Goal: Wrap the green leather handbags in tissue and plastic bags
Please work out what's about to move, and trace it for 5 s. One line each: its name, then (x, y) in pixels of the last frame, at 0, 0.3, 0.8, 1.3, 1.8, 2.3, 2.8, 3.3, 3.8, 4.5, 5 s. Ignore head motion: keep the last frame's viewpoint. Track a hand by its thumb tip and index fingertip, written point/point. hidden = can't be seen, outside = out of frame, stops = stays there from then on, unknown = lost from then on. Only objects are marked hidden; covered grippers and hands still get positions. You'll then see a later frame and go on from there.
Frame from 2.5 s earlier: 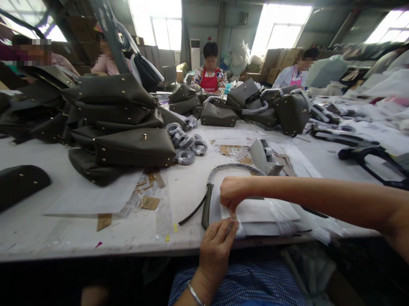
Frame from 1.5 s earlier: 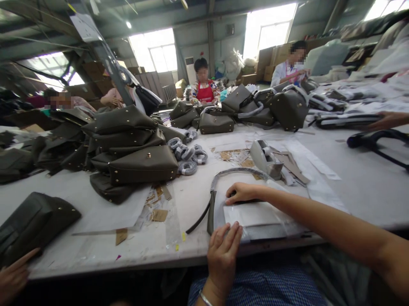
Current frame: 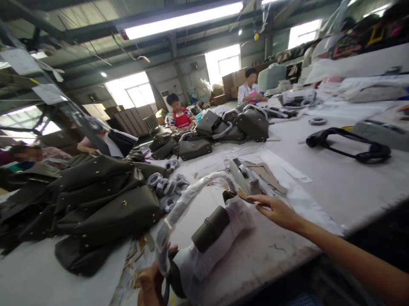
tissue-wrapped green handbag: (214, 238) (215, 237) (215, 237) (212, 244) (213, 246) (211, 242) (197, 230) (207, 229) (204, 233) (203, 239) (199, 253)
coiled strap in plastic: (169, 203) (169, 203) (177, 198) (185, 207) (195, 208) (188, 209) (178, 204) (188, 204) (185, 205) (184, 204) (196, 201)
cardboard strip: hidden hidden hidden hidden hidden hidden (264, 180) (263, 183) (267, 175) (228, 199) (209, 221)
left hand: (142, 274)/(169, 249) (168, 220)/(170, 215) (182, 200)/(179, 201) (186, 195)/(192, 205) (184, 198)/(192, 206) (175, 206)/(182, 192) (168, 202)/(160, 188) (186, 204)/(176, 194) (179, 209)/(171, 196) (173, 205)/(173, 194) (187, 215)/(186, 198)
right hand: (255, 207)/(246, 198) (263, 211)/(257, 205) (250, 229)/(242, 223) (189, 181)/(194, 201) (187, 183)/(196, 195) (231, 194)/(224, 194) (268, 188)/(268, 187) (272, 183)/(273, 181) (278, 179)/(274, 180) (247, 208)/(237, 202) (197, 221)/(190, 221)

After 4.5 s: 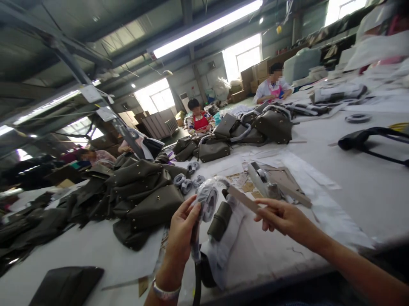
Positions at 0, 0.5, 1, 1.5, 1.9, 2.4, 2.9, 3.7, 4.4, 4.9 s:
tissue-wrapped green handbag: (222, 231) (220, 242) (218, 242) (217, 239) (219, 241) (220, 241) (219, 246) (223, 242) (222, 229) (222, 228)
coiled strap in plastic: (207, 202) (216, 201) (217, 197) (213, 196) (220, 196) (216, 197) (216, 199) (217, 201) (210, 203) (210, 201)
cardboard strip: (244, 201) (228, 217) (229, 224) (219, 215) (214, 214) (210, 211) (206, 211) (211, 213) (205, 215) (206, 212)
left hand: (200, 203)/(199, 194) (211, 211)/(209, 198) (209, 211)/(211, 201) (206, 205)/(184, 191) (214, 211)/(211, 203) (203, 214)/(208, 205) (206, 213)/(209, 208) (214, 223)/(207, 205) (210, 218)/(195, 205) (209, 217)/(196, 205)
right hand: (260, 209)/(252, 204) (219, 216)/(213, 216) (213, 209)/(209, 214) (218, 203)/(209, 211) (217, 216)/(211, 204) (215, 210)/(211, 207) (211, 215)/(211, 214) (215, 216)/(211, 211) unknown

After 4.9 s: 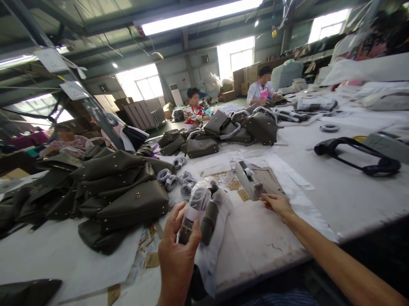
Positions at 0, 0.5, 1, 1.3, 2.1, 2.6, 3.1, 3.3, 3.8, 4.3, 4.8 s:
tissue-wrapped green handbag: (210, 231) (210, 235) (207, 249) (208, 250) (203, 254) (203, 243) stops
coiled strap in plastic: (199, 202) (202, 199) (203, 200) (205, 201) (205, 206) (213, 196) hidden hidden hidden hidden hidden
cardboard strip: (193, 214) (196, 213) (198, 216) (201, 218) (200, 220) (210, 213) hidden hidden hidden hidden hidden
brown hang tag with string: hidden hidden hidden hidden hidden (147, 265) (151, 264) (147, 264) (160, 263) (192, 235) (214, 215)
piece of clear tape: (260, 197) (222, 218) (203, 217) (205, 218) hidden hidden hidden hidden hidden hidden hidden
left hand: (197, 220)/(182, 206) (200, 220)/(187, 203) (201, 225)/(189, 205) (202, 227)/(192, 207) (202, 226)/(197, 210) (142, 245)/(143, 238) (147, 257)/(145, 259) (138, 248)/(138, 252) (135, 209)/(139, 201) (146, 195)/(147, 186) (205, 217)/(202, 216)
right hand: (258, 193)/(260, 198) (226, 223)/(223, 228) (205, 219)/(209, 232) (209, 222)/(203, 226) (208, 220)/(200, 218) (212, 209)/(211, 215) (219, 230)/(216, 222) (217, 231)/(214, 223) (169, 237)/(160, 218) (191, 219)/(189, 217) (203, 210)/(203, 214)

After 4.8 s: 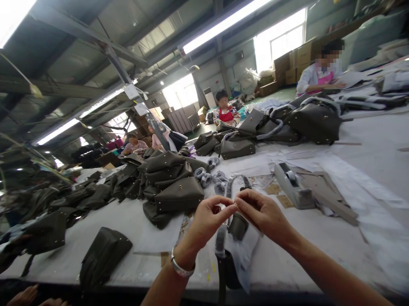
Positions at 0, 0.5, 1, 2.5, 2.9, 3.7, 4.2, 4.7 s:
brown hang tag with string: (246, 207) (253, 210) (254, 211) (246, 248) (244, 241) (228, 238) (221, 245) outside
left hand: (238, 208)/(235, 208) (236, 209)/(235, 213) (238, 210)/(236, 215) (231, 236)/(234, 238) (203, 231)/(206, 238) (221, 240)/(223, 226) (227, 247)/(226, 237) outside
right hand: (236, 201)/(236, 205) (240, 215)/(237, 201) (243, 222)/(237, 205) (231, 232)/(233, 236) (237, 246)/(234, 234) (226, 243)/(222, 210) (235, 226)/(228, 214) (236, 266)/(225, 231)

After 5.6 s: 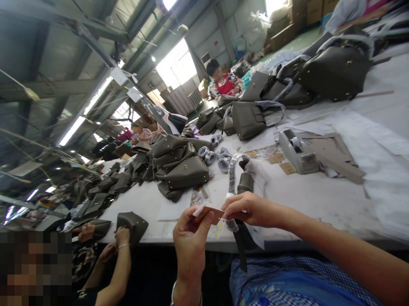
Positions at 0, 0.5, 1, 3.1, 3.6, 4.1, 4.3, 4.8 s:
tissue-wrapped green handbag: (246, 200) (246, 199) (246, 197) outside stops
green leather handbag with open flap: (249, 120) (249, 120) (249, 120) (249, 120) (246, 121) (251, 96) (252, 134) (255, 206)
right hand: (228, 216)/(223, 222) (228, 215)/(219, 217) (227, 217)/(222, 223) (258, 122)/(262, 117) (237, 122)/(243, 116) (249, 98)/(253, 96) (255, 139)/(257, 132) (272, 230)/(261, 221)

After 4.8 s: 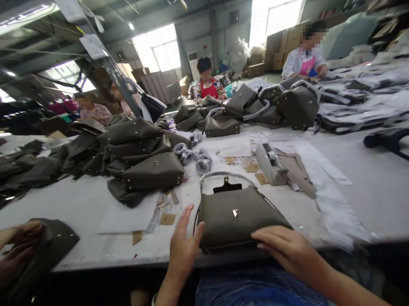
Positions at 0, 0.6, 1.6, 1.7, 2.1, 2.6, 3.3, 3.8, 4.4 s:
green leather handbag with open flap: (240, 218) (237, 221) (233, 226) stops
white tissue sheet: (231, 147) (231, 147) (224, 144) (224, 142) (224, 143) (227, 204) (229, 218) (234, 216) (237, 214)
left hand: (204, 223)/(195, 205) (231, 254)/(237, 230) unknown
right hand: (258, 248)/(247, 237) (262, 240)/(244, 223) (225, 149)/(225, 142) (222, 148)/(221, 142) (226, 142)/(224, 140) (246, 224)/(233, 216) (236, 231)/(227, 212) (237, 230)/(227, 212) (243, 227)/(237, 220)

